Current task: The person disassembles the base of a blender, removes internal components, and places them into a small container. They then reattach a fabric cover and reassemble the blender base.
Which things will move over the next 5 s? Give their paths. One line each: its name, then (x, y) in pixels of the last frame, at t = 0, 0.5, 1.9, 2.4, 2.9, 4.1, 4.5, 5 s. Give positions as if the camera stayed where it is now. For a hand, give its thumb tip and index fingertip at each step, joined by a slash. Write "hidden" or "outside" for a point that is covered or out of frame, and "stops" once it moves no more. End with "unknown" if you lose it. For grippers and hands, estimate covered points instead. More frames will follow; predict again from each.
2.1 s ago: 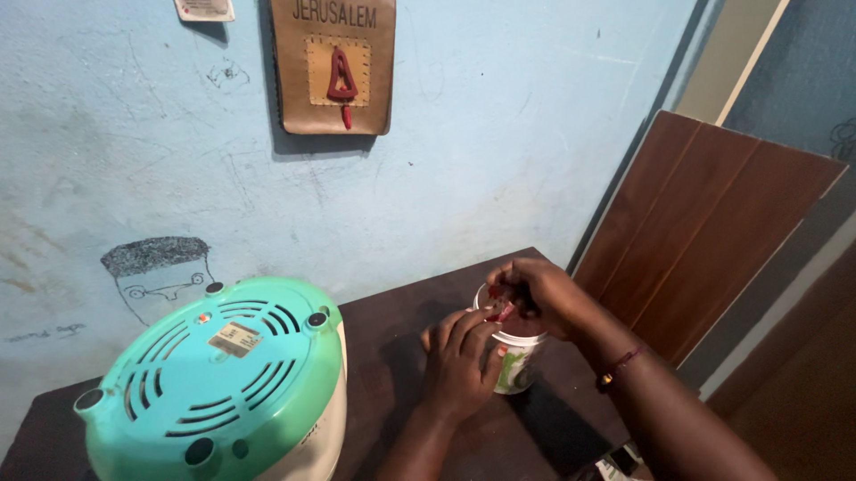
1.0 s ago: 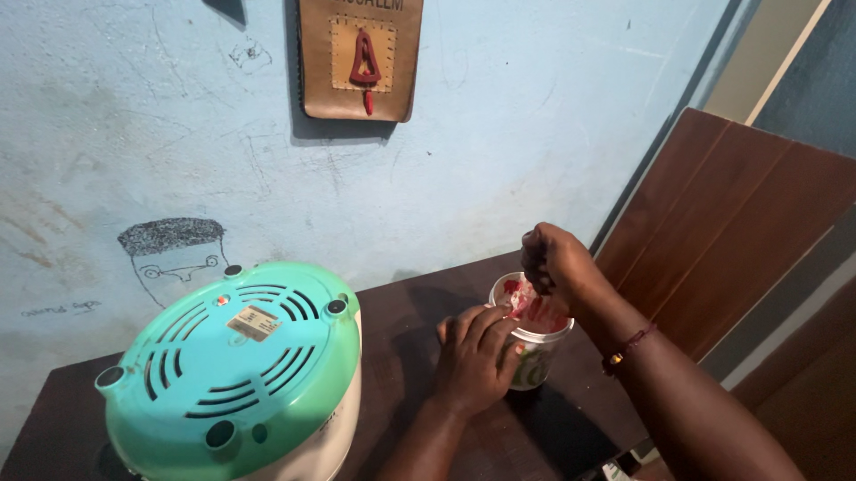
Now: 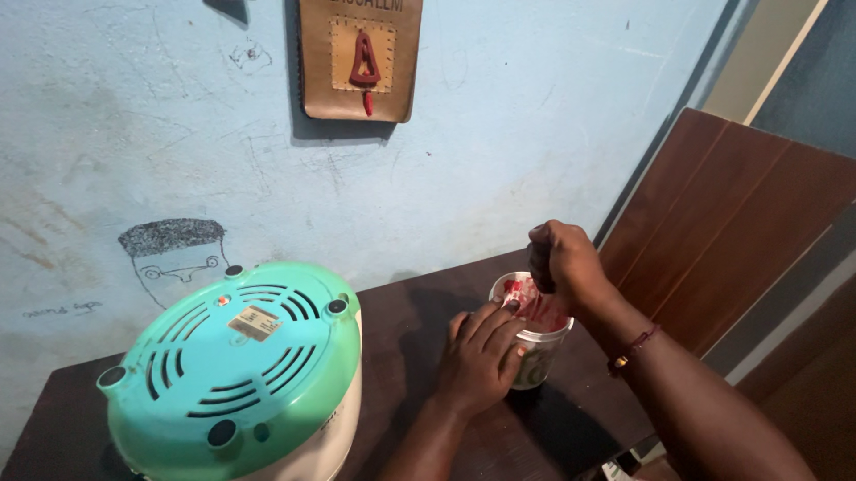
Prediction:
patterned cloth rag: (538, 262) hidden (531, 281) (538, 277) (530, 274) hidden hidden hidden
left hand: (523, 347)/(518, 322) (519, 349)/(520, 322) (533, 289)/(527, 269) (530, 276)/(527, 269) (534, 264)/(523, 264) (566, 232)/(559, 241) (561, 235)/(553, 240) (557, 236)/(550, 241)
right hand: (541, 227)/(552, 251) (543, 244)/(539, 277) (546, 270)/(531, 272) (542, 288)/(526, 270) (539, 277)/(520, 269) (526, 254)/(523, 256) (535, 245)/(524, 252) (526, 252)/(522, 253)

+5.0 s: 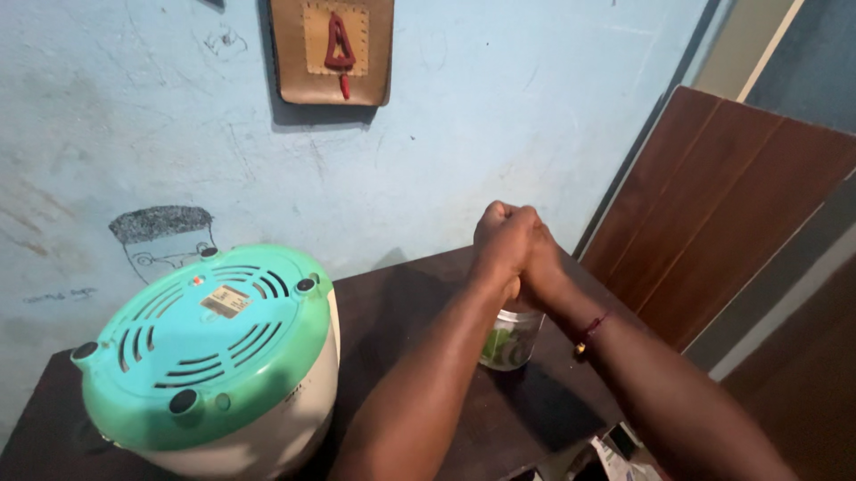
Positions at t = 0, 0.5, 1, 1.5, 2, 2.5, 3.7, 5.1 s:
patterned cloth rag: hidden hidden (506, 256) (514, 255) (506, 254) (515, 237) (58, 273) (153, 274)
left hand: (532, 214)/(526, 219) (529, 203)/(534, 207) (510, 241)/(509, 225) (512, 259)/(507, 246) (505, 252)/(491, 251) (511, 262)/(499, 243) outside/(18, 238) outside/(19, 342)
right hand: (507, 231)/(504, 233) (515, 227)/(497, 230) (513, 250)/(515, 235) (516, 238)/(512, 239) (510, 233)/(509, 235) (531, 206)/(526, 207) (85, 279)/(115, 218) (221, 164)/(217, 154)

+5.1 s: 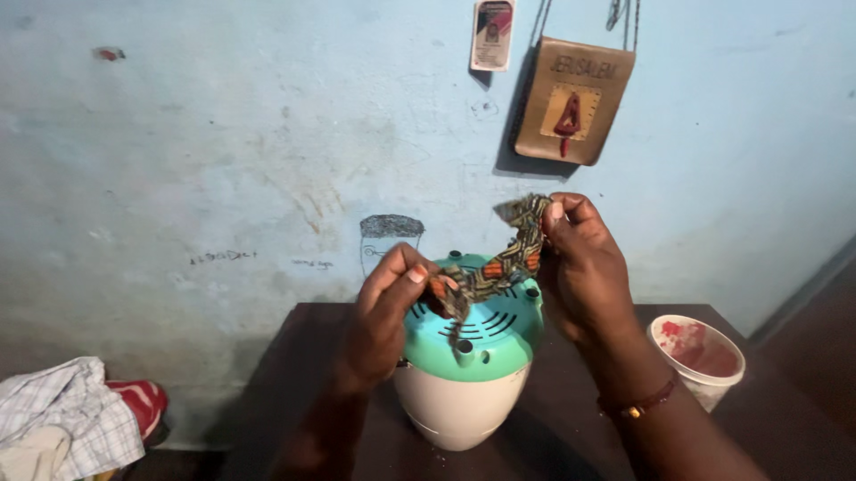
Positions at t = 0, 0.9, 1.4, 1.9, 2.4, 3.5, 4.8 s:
patterned cloth rag: (498, 267) (505, 321) (510, 315) (468, 327) (451, 338) (441, 344) (440, 303)
left hand: (410, 264)/(419, 289) (481, 281)/(485, 248) (488, 293)/(502, 257) (446, 278)/(443, 252) (462, 361)/(445, 292) (452, 379)/(441, 292) (429, 380)/(430, 311)
right hand: (552, 208)/(547, 202) (542, 204)/(544, 206) (544, 286)/(535, 275) (504, 270)/(506, 260) (454, 365)/(448, 287) (455, 363)/(448, 298) (474, 353)/(445, 302)

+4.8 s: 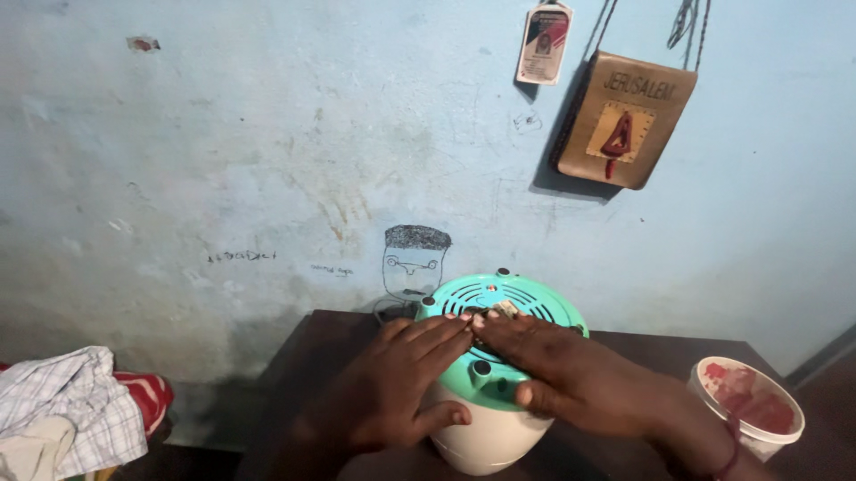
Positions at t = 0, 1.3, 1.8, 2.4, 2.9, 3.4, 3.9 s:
patterned cloth rag: (477, 327) (473, 327) (456, 328) (438, 299) (436, 308) (439, 321) (445, 346)
left hand: (463, 411)/(464, 334) (447, 407)/(462, 336) (425, 437)/(436, 333) (415, 388)/(414, 311) (421, 388)/(418, 313) (455, 464)/(420, 353) (468, 446)/(410, 342)
right hand: (515, 389)/(481, 326) (531, 368)/(477, 335) (511, 325)/(458, 335) (469, 330)/(432, 314) (474, 367)/(425, 324) (483, 335)/(420, 281) (490, 313)/(434, 288)

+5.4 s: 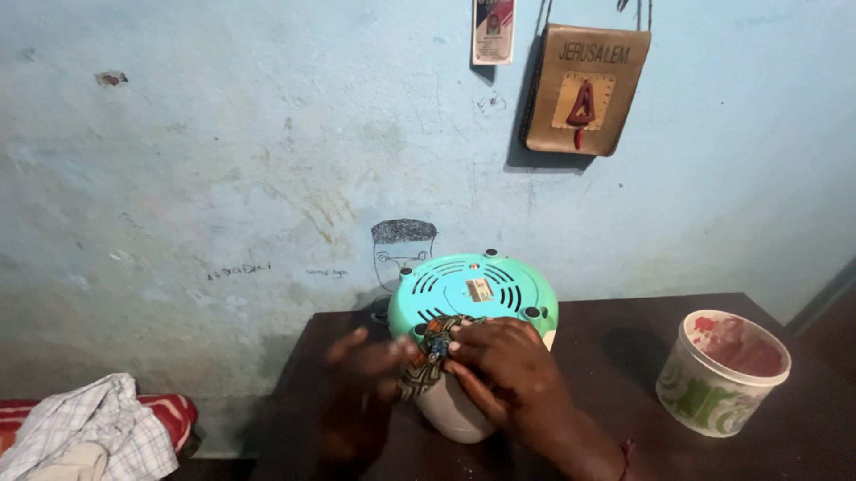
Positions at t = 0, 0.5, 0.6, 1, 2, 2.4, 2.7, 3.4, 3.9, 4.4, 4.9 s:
patterned cloth rag: (435, 350) (473, 351) (470, 354) (450, 331) (461, 311) hidden hidden hidden hidden hidden (436, 294)
green and white blender base: (471, 342) (471, 342) (472, 349) (476, 345) (471, 344) (476, 356) stops
left hand: (402, 378)/(412, 357) (425, 340)/(429, 319) (429, 336)/(429, 320) (416, 332)/(425, 323) (440, 328)/(386, 288) (447, 341)/(399, 286) (446, 335)/(403, 289) (446, 337)/(406, 286) (443, 336)/(408, 286) (437, 333)/(404, 285) (440, 325)/(408, 283)
right hand: (455, 370)/(462, 354) (497, 354)/(486, 318) (489, 360)/(483, 322) (454, 373)/(444, 342) (487, 357)/(459, 311) (421, 326)/(411, 295) (424, 332)/(414, 297) (412, 288)/(418, 267) (427, 311)/(428, 280) (427, 304)/(426, 268) (432, 325)/(435, 281)

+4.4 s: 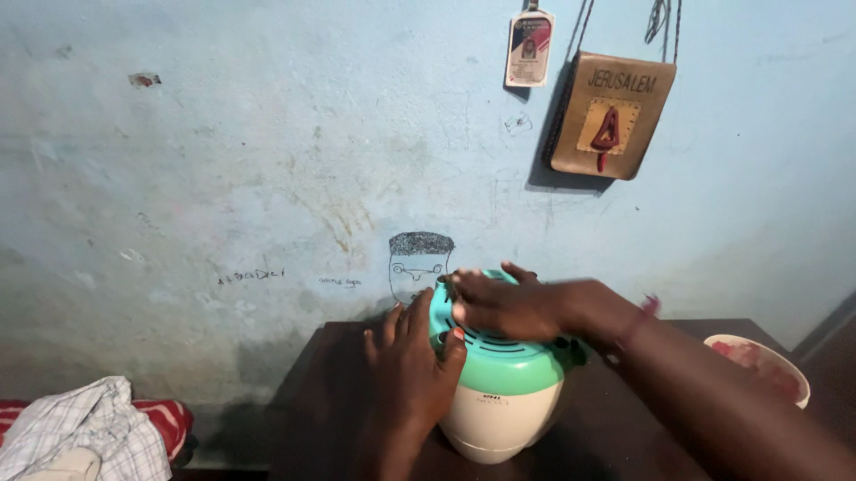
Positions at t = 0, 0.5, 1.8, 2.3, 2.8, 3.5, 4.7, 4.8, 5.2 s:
patterned cloth rag: hidden (462, 301) (543, 376) (494, 346) (550, 346) (502, 357) (496, 312) (486, 292) (477, 293)
left hand: (457, 340)/(424, 291) (461, 332)/(429, 289) (447, 327)/(444, 283) (452, 353)/(460, 321) (487, 368)/(481, 339) (454, 342)/(463, 305) (490, 302)/(485, 295) (481, 284)/(479, 279) (464, 284)/(469, 268)
right hand: (454, 311)/(447, 275) (460, 331)/(458, 288) (548, 396)/(549, 377) (483, 397)/(471, 373) (582, 351)/(571, 325) (489, 347)/(475, 340) (505, 297)/(502, 288) (499, 278)/(498, 272) (500, 280)/(487, 266)

